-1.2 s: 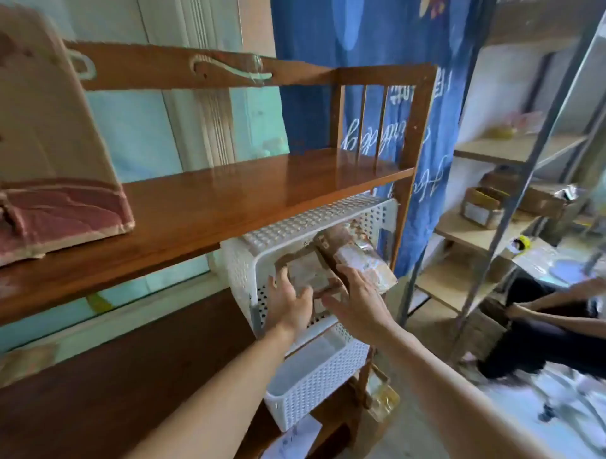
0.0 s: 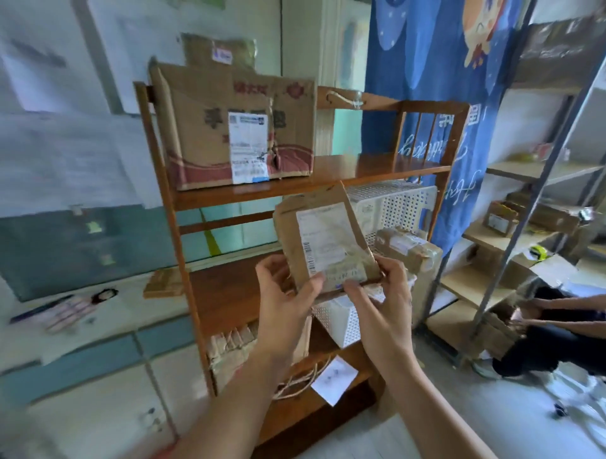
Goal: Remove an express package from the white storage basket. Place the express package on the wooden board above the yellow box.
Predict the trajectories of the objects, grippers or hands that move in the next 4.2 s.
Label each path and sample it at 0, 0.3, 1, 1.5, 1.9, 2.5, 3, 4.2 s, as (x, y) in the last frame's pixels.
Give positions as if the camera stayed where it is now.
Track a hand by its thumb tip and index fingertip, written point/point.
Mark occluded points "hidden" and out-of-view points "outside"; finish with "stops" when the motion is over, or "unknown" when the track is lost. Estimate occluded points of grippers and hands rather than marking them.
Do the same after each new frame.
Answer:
crumpled brown taped package: (325, 241) (177, 234) (148, 271) outside outside hidden hidden outside
left hand: (324, 277)/(294, 257) (141, 285)/(107, 255) (86, 335)/(99, 308) outside unknown
right hand: (347, 284)/(363, 263) (195, 301)/(231, 256) (179, 267)/(219, 222) outside/(2, 253) outside unknown

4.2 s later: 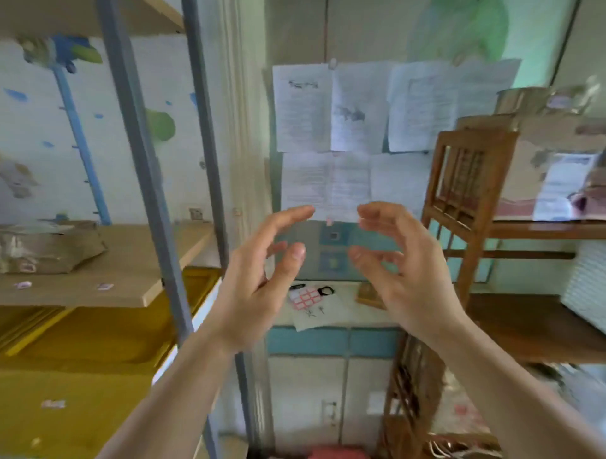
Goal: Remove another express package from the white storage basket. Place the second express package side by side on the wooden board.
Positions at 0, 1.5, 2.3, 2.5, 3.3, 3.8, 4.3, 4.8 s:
rectangular cardboard package with red-printed tape: hidden outside outside outside (447, 292) (278, 265) (102, 294) (15, 267)
left hand: (302, 242)/(310, 212) outside outside outside/(603, 305) (417, 303)/(387, 304) (202, 278)/(198, 267) outside/(11, 304) outside
right hand: (349, 247)/(356, 213) outside outside outside (481, 286)/(474, 258) (341, 272)/(336, 232) (177, 269)/(191, 273) (68, 268)/(110, 245)

